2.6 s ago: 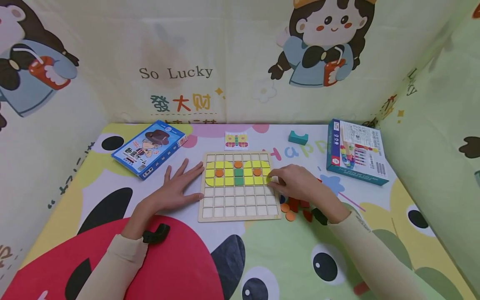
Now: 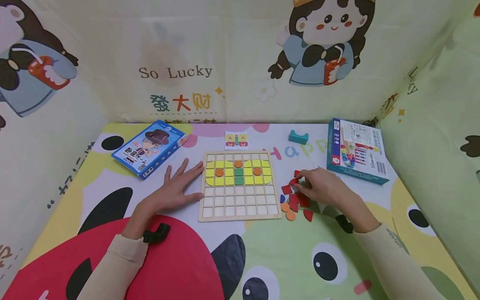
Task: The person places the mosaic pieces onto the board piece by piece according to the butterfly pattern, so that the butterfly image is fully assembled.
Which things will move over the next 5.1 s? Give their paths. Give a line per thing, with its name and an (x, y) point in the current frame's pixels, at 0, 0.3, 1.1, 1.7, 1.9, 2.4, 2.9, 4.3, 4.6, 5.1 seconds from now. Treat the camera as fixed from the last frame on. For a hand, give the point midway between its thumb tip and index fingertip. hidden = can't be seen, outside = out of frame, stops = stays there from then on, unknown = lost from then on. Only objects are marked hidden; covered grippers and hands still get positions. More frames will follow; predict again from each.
red quarter-circle tile: (293, 182) (270, 184) (213, 190) (209, 192) stops
red square tile: (287, 189) (287, 189) (287, 189) (287, 189) (287, 189) (287, 189) hidden (279, 185) (253, 187) (221, 191)
right hand: (297, 188) (272, 190) (217, 196) (210, 196) (209, 196) (220, 195) (270, 190) (280, 191) (254, 193) (223, 197)

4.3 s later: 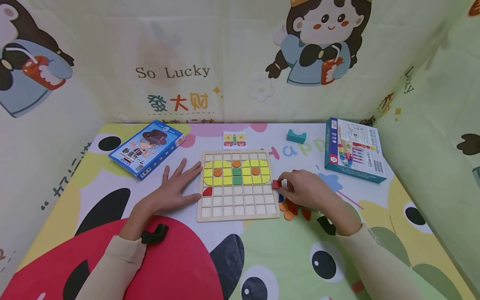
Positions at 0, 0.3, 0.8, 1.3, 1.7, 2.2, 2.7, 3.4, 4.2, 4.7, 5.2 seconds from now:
red square tile: (277, 184) (251, 186) (219, 191) stops
red square tile: (292, 198) (292, 198) (292, 198) (292, 198) (291, 199) (291, 199) (291, 200) (290, 195) (266, 191) (231, 188) (227, 190)
right hand: (278, 191) (253, 192) (221, 197) (218, 196) (236, 193) (280, 194) (294, 205) (294, 202) (265, 198) (233, 196) (229, 196)

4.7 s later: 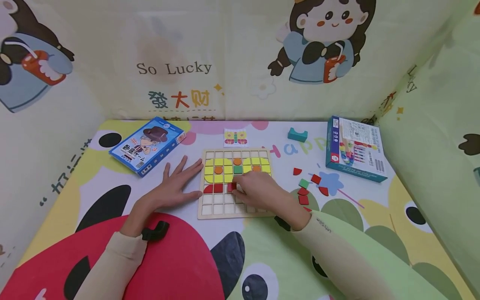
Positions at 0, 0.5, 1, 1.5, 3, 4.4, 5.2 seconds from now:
green square tile: (304, 183) (304, 183) (304, 183) (304, 183) (294, 178) (239, 187) (239, 188)
right hand: (234, 195) (230, 194) (258, 189) (301, 188) (297, 185) (240, 193) (250, 187)

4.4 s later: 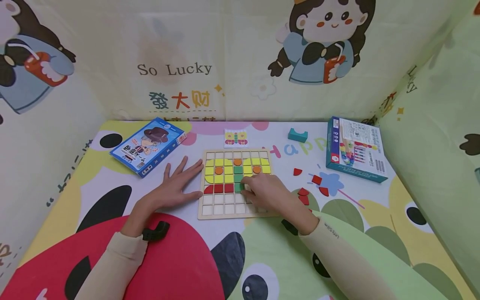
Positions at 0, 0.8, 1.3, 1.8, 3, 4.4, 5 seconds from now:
red square tile: (317, 180) (317, 180) (317, 179) (317, 179) (263, 184) (249, 187) (249, 187)
right hand: (240, 193) (250, 188) (306, 178) (321, 185) (264, 190) (276, 188) (306, 201)

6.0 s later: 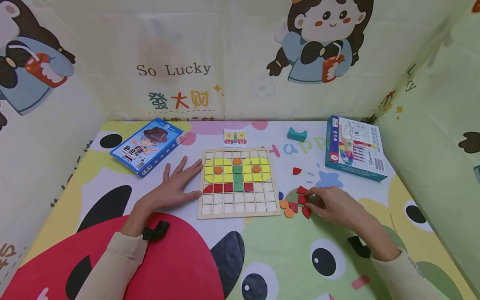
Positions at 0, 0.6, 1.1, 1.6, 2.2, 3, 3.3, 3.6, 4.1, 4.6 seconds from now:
red square tile: (303, 198) (285, 191) (260, 187) stops
red quarter-circle tile: (296, 171) (296, 171) (296, 171) (296, 171) (296, 171) (296, 170) (295, 169) (294, 170) (294, 171) (277, 179)
right hand: (308, 206) (288, 198) (262, 192) (260, 192) (259, 192) (298, 174) (295, 173) (293, 174) (294, 175) (275, 184)

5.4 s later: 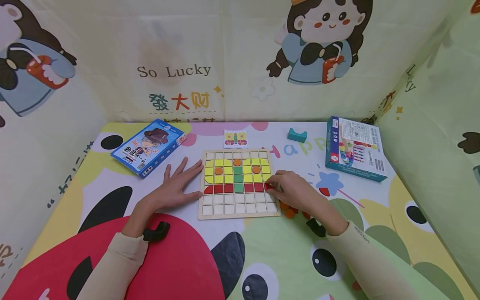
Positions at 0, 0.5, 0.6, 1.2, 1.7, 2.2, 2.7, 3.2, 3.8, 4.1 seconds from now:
red quarter-circle tile: (294, 208) (294, 208) (294, 208) (294, 208) (294, 207) (294, 205) (273, 203) (229, 200) (208, 198) (208, 198)
right hand: (267, 190) (268, 191) (269, 191) (290, 204) (295, 214) (297, 212) (275, 211) (230, 208) (208, 204) (207, 204)

